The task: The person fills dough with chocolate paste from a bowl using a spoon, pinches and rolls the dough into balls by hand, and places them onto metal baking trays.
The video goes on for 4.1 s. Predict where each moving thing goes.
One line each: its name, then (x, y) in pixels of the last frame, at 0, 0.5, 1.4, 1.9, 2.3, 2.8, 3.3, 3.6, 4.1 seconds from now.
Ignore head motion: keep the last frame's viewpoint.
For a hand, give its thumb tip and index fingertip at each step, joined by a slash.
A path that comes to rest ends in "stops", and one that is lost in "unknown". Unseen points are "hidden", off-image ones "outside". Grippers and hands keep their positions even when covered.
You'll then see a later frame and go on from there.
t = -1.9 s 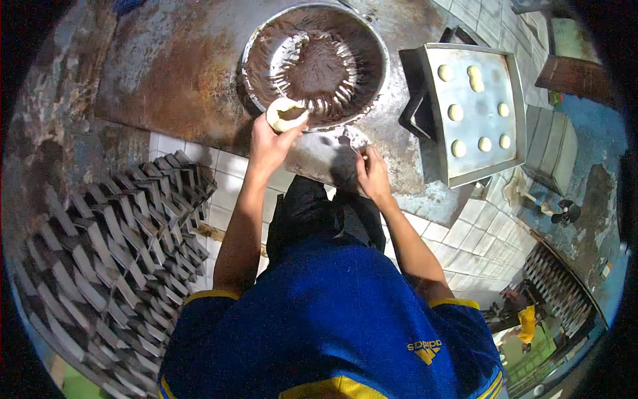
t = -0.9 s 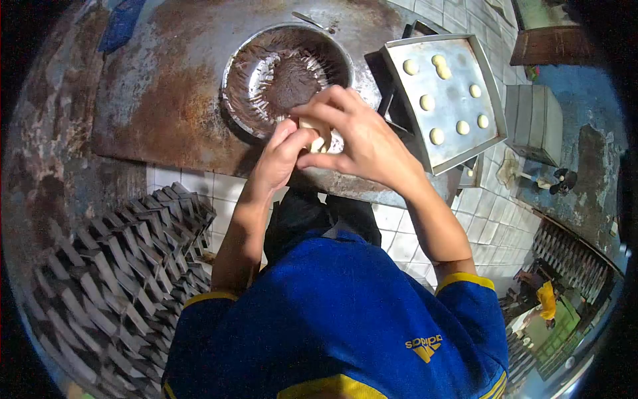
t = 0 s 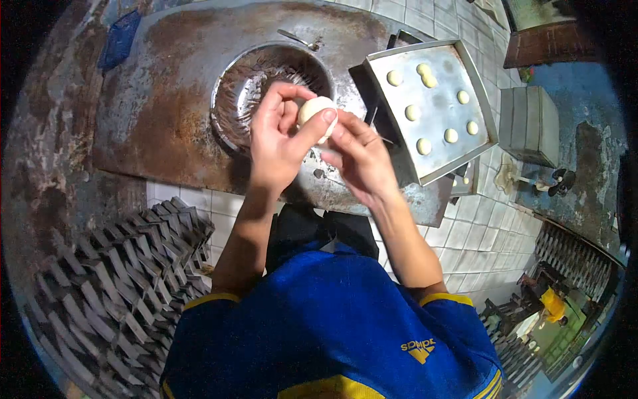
metal spoon: (331, 179) (331, 179) (331, 179) (331, 179) (331, 179) (331, 179) (331, 179) (321, 181) (289, 114)
pale dough ball: (317, 118) (454, 142) (439, 102) stops
pale dough ball: (429, 80) (429, 80) (429, 80) (428, 76) (448, 94) (384, 97) (307, 144) (255, 175) (224, 174)
left hand: (324, 114)/(309, 94) (504, 154)/(503, 118) (439, 113)/(435, 76) (425, 80)/(433, 65) (437, 73)/(439, 69) (365, 59)/(382, 74) (315, 155)/(305, 126) (258, 179)/(249, 166) (234, 171)/(227, 162)
right hand: (335, 126)/(327, 113) (482, 158)/(467, 136) (440, 104)/(444, 91) (430, 80)/(438, 75) (458, 97)/(454, 90) (391, 74)/(389, 78) (306, 114)/(308, 113) (334, 181)/(333, 174) (306, 108)/(296, 105)

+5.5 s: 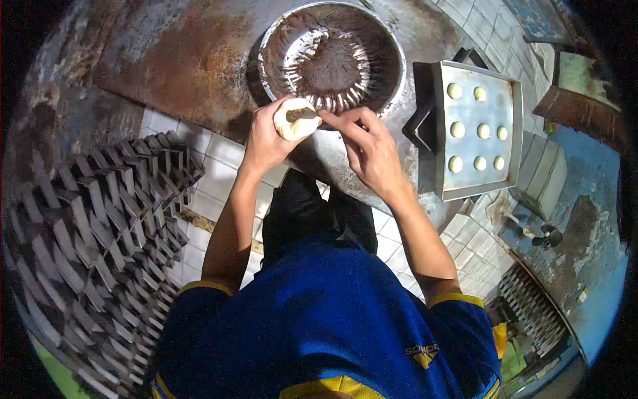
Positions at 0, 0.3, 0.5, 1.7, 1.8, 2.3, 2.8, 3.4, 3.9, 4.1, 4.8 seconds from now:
metal spoon: (312, 116) (340, 131) (360, 146) (373, 170) stops
pale dough ball: (295, 119) (307, 118) (321, 121) (401, 161) (403, 161) (436, 157) (516, 162) (517, 139) (502, 101) stops
left hand: (314, 126)/(305, 105) (320, 128)/(313, 109) (331, 131)/(329, 114) (400, 172)/(415, 154) (406, 173)/(416, 150) (459, 154)/(460, 151) (555, 200)/(561, 184) (530, 149)/(543, 133) (498, 117)/(512, 88) (455, 126)/(467, 95) (474, 101)/(470, 90)
right hand: (350, 139)/(326, 117) (373, 166)/(367, 149) (371, 167)/(372, 160) (417, 212)/(435, 172) (428, 202)/(438, 171) (459, 197)/(476, 162) (529, 176)/(533, 154) (541, 165)/(542, 156) (507, 105)/(511, 98) (497, 99)/(510, 92) (495, 105)/(490, 99)

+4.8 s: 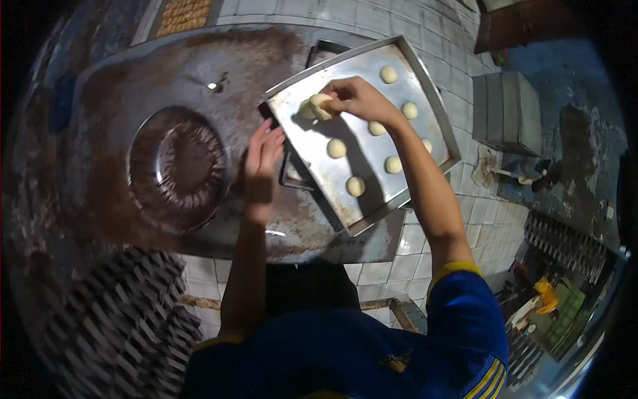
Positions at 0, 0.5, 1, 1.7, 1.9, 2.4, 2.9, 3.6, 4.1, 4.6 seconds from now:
metal spoon: (273, 233) (273, 233) (273, 233) (184, 195) (190, 189) (191, 187) (164, 214) (169, 237) (262, 222) hidden
pale dough ball: (321, 106) (187, 216) (177, 244) (130, 249) (129, 250) (130, 246) (129, 247) (137, 255) (144, 264) (163, 306)
left hand: (268, 137)/(271, 122) (133, 194)/(164, 201) (179, 263)/(170, 238) (134, 261)/(134, 244) (117, 256)/(129, 242) (114, 254)/(127, 239) (109, 253)/(126, 238) (105, 257)/(135, 242) (108, 257)/(142, 252) (130, 278)/(170, 286)
right hand: (326, 107)/(324, 101) (157, 206)/(170, 206) (161, 232)/(174, 221) (183, 203)/(178, 195) (186, 197)/(185, 191) (186, 202)/(183, 195) (154, 224)/(149, 224) (174, 258)/(145, 259) (255, 244)/(256, 230) (174, 331)/(138, 300)

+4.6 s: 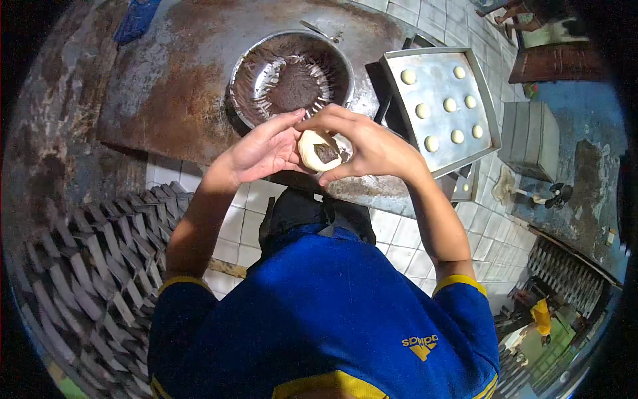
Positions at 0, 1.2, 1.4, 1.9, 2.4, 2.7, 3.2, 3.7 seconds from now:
pale dough ball: (322, 150) (320, 114) (322, 111) (374, 65) (520, 108) (483, 85) (446, 65) (454, 67)
left hand: (298, 108)/(329, 138) (327, 121)/(330, 108) (322, 109)/(330, 105) (393, 61)/(378, 48) (529, 137)/(536, 81) (489, 100)/(489, 80) (441, 81)/(433, 50) (414, 123)/(400, 111)
right hand: (325, 181)/(304, 127) (338, 125)/(327, 99) (328, 127)/(330, 75) (383, 89)/(370, 69) (504, 123)/(488, 101) (487, 111)/(487, 100) (440, 72)/(443, 62) (496, 85)/(488, 77)

